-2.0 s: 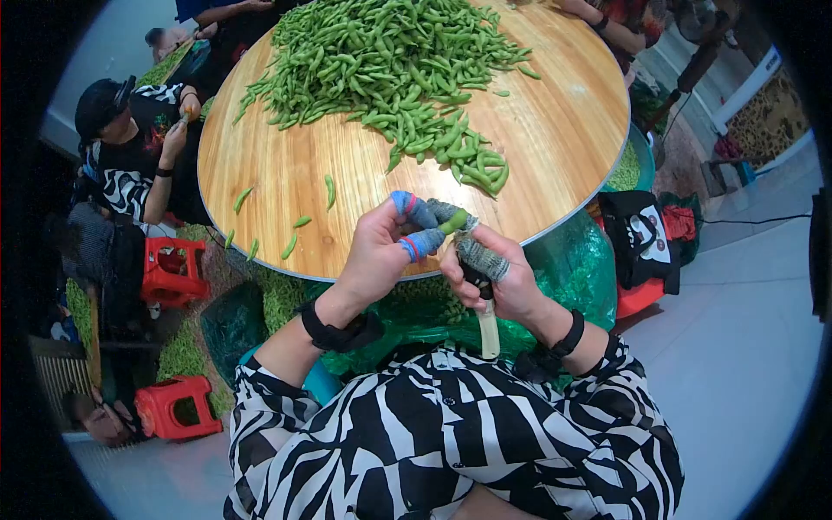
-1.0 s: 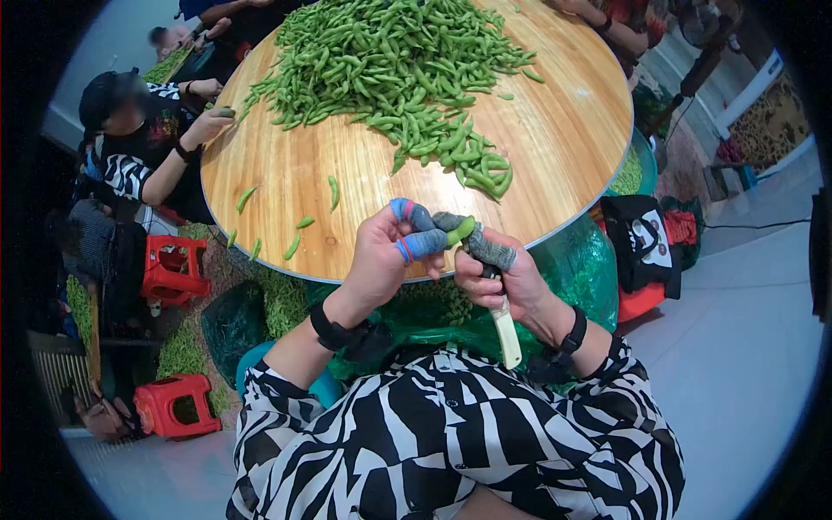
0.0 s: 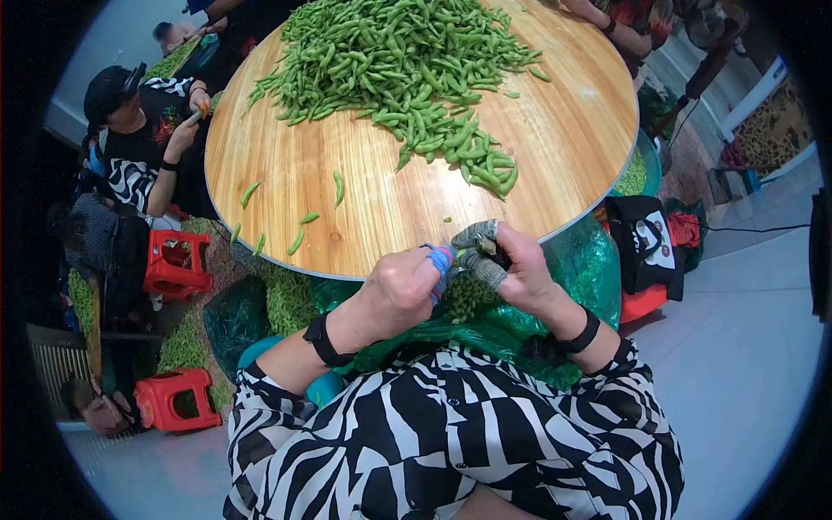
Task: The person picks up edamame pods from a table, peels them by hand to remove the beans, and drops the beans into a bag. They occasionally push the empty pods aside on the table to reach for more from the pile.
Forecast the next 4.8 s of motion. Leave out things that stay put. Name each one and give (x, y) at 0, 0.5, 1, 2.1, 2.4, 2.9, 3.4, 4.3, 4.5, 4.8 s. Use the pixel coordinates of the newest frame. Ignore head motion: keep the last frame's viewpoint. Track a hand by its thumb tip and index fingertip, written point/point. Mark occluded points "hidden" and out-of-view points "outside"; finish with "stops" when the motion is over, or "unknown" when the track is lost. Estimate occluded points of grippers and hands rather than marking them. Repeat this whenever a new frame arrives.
small knife with cream handle: (498, 311) (498, 313) (498, 315) (499, 325) (497, 328) (496, 290) (494, 257) (515, 352) (525, 348) (527, 337)
green edamame pod: (460, 257) (460, 261) (460, 263) (458, 246) (459, 247) (462, 259) (438, 253) hidden hidden hidden
bunch of edamame pods: (481, 161) (481, 161) (481, 161) (481, 161) (481, 161) (481, 161) (481, 161) (456, 139) (430, 133) (383, 139)
left hand: (438, 275)/(451, 255) (449, 277)/(453, 259) (452, 273)/(454, 256) (448, 256)/(446, 251) (448, 256)/(445, 252) (448, 253)/(455, 246) (430, 254)/(429, 248) (506, 194)/(530, 168) (473, 175)/(493, 151) (419, 155)/(430, 142)
right hand: (469, 264)/(465, 242) (471, 269)/(470, 252) (467, 272)/(466, 258) (476, 258)/(449, 254) (473, 262)/(449, 250) (465, 279)/(449, 243) (474, 267)/(470, 248) (505, 276)/(475, 305) (516, 271)/(486, 298) (523, 256)/(499, 282)

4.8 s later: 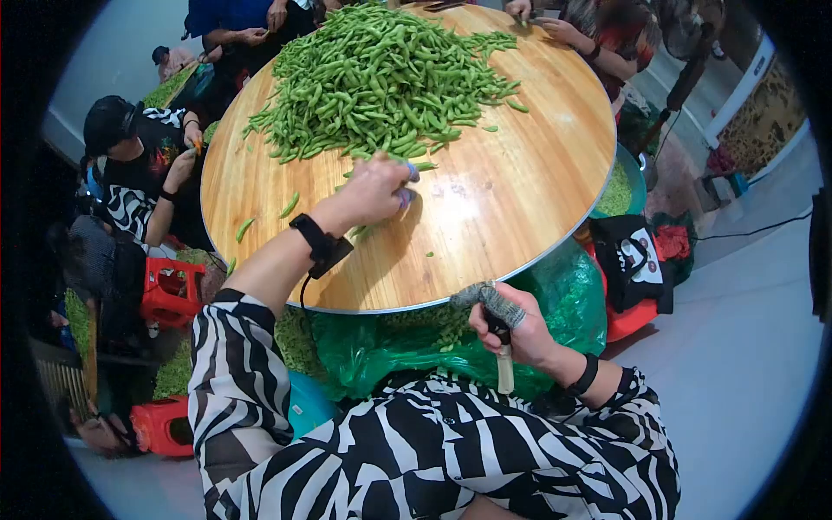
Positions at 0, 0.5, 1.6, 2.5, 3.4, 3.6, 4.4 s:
small knife with cream handle: (504, 361) (500, 360) (465, 350) (477, 345) (469, 350) (471, 339) hidden
bunch of edamame pods: (365, 182) (366, 200) stops
green edamame pod: hidden hidden (434, 261) (440, 259) (426, 268) (434, 267) (445, 307)
left hand: (401, 194)/(411, 180) (433, 146)/(429, 139) (419, 273)/(423, 261) (413, 261)/(422, 256) (403, 257)/(413, 273) (417, 277)/(422, 286) (435, 315)/(439, 310)
right hand: (498, 286)/(477, 312) (478, 307)/(465, 310) (461, 263)/(447, 307) (463, 258)/(445, 279) (443, 278)/(425, 274) (435, 285)/(429, 267) (463, 319)/(461, 291)

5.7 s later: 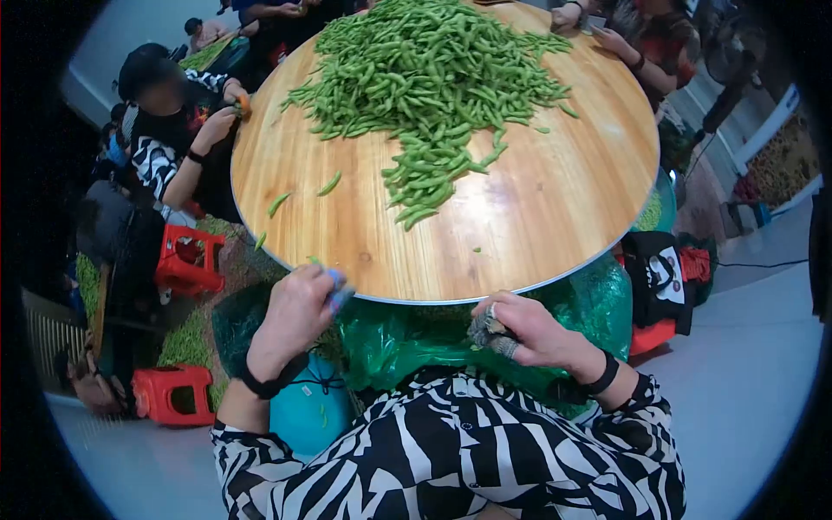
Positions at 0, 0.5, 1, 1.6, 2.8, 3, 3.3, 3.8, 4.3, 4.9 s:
small knife with cream handle: hidden (517, 373) (516, 374) (523, 362) (521, 362) (522, 350) hidden hidden hidden (570, 361)
green edamame pod: (420, 217) (415, 226) (478, 278) (493, 269) (492, 267) (496, 265) (501, 289) (521, 285) (501, 338) (458, 337)
left hand: (350, 294)/(343, 282) (404, 220)/(397, 210) (461, 288)/(461, 290) (476, 282)/(479, 274) (468, 277)/(476, 273) (477, 287)/(483, 281) (487, 297)/(492, 289) (501, 298)/(513, 279) (487, 348)/(490, 337) (445, 304)/(452, 285)
right hand: (494, 337)/(486, 327) (496, 314)/(472, 317) (494, 306)/(476, 285) (506, 289)/(485, 289) (503, 282)/(488, 284) (492, 288)/(486, 265) (507, 296)/(504, 269) (534, 287)/(540, 266) (515, 345)/(517, 330) (499, 373)/(498, 363)

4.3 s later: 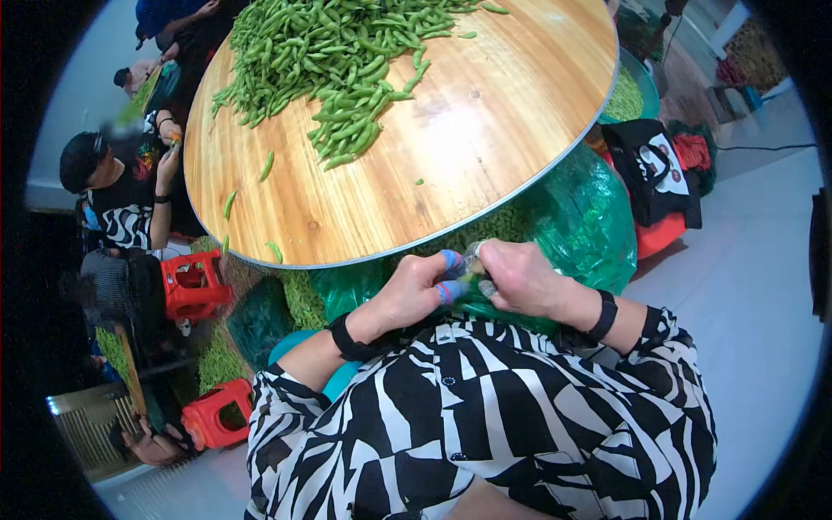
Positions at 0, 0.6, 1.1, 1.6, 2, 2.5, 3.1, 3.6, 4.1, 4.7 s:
small knife with cream handle: hidden (565, 281) (548, 283) (526, 284) (500, 286) (477, 291) (473, 287) (477, 289) (473, 282) hidden
green edamame pod: (468, 273) (425, 282) (395, 288) hidden hidden hidden hidden hidden hidden hidden
green edamame pod: (339, 161) (339, 161) (339, 161) (339, 161) (345, 162) (412, 186) (422, 187) (426, 186) (424, 192) (433, 247)
left hand: (459, 286)/(461, 274) (419, 246)/(422, 224) (386, 300)/(392, 288) (302, 244)/(299, 223) (329, 170)/(330, 159) (393, 207)/(386, 188) (395, 201)/(383, 183) (407, 213)/(394, 196) (402, 210)/(410, 203) (402, 263)/(409, 247)
right hand: (489, 277)/(484, 260) (485, 310)/(483, 299) (480, 284)/(486, 269) (462, 267)/(437, 235) (455, 211)/(429, 191) (443, 188)/(405, 193) (436, 191)/(407, 196) (435, 193)/(404, 175) (426, 214)/(411, 185) (458, 241)/(446, 222)

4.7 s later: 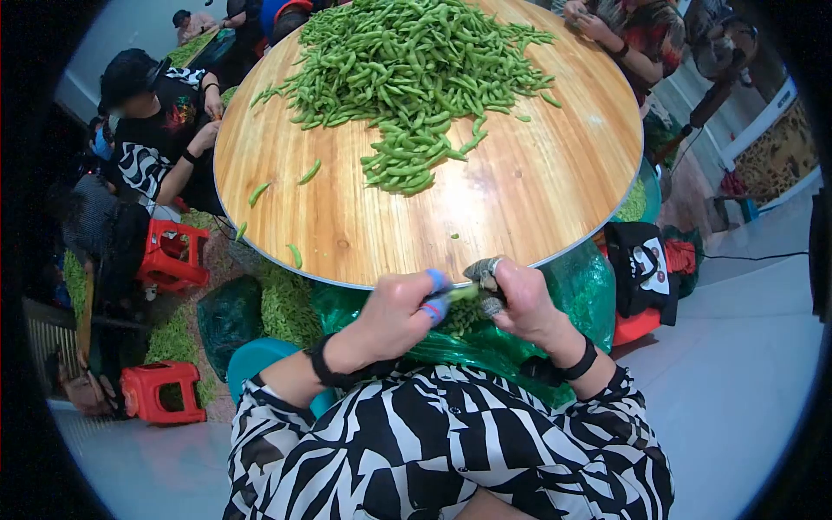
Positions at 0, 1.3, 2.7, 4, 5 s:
green edamame pod: hidden (474, 229) (473, 246) (485, 274) hidden
left hand: (437, 300)/(446, 288) (457, 242)/(452, 229) (449, 246)/(437, 232) (471, 292)/(472, 283) (386, 188)/(391, 177)
right hand: (484, 294)/(482, 276) (493, 246)/(468, 239) (489, 250)/(475, 268) (485, 279)/(483, 261) (484, 314)/(480, 293)

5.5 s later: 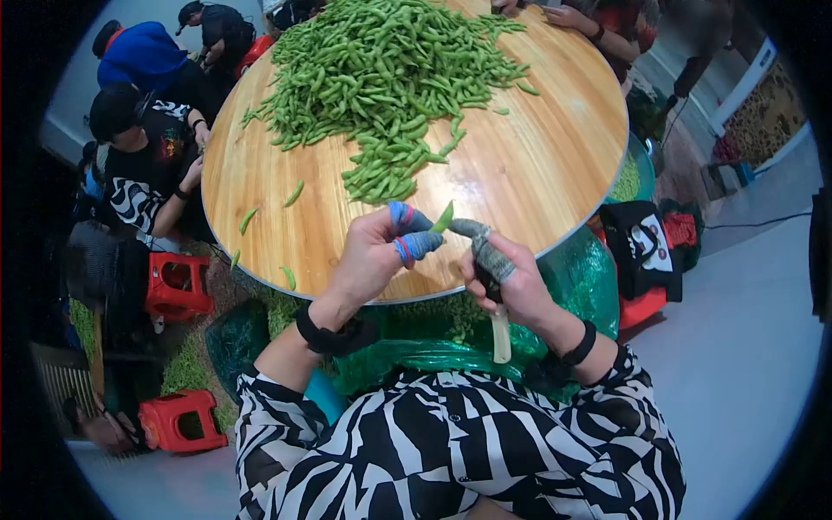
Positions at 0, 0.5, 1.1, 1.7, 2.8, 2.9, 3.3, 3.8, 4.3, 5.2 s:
small knife with cream handle: (499, 325) (495, 334) (508, 341) (495, 347) (500, 298) (496, 305) (500, 313) (506, 324) stops
green edamame pod: (442, 220) (463, 234) (469, 243) (460, 242) (471, 295) (408, 285) (279, 203) stops
green edamame pod: hidden hidden hidden hidden hidden hidden hidden (440, 216) (466, 231) (470, 231)
left hand: (434, 238)/(429, 235) (449, 248)/(445, 247) (451, 253)/(448, 246) (437, 253)/(441, 253) (463, 314)/(470, 291) (384, 296)/(403, 279) (355, 191)/(356, 182) (423, 234)/(426, 230) (449, 249)/(451, 238) (446, 247)/(450, 237)
right hand: (484, 242)/(456, 228) (485, 249)/(455, 250) (486, 243)/(471, 258) (474, 251)/(459, 254) (499, 301)/(488, 278) (498, 312)/(486, 296) (480, 310)/(472, 285) (483, 249)/(460, 247) (491, 245)/(470, 260) (482, 251)/(459, 239)

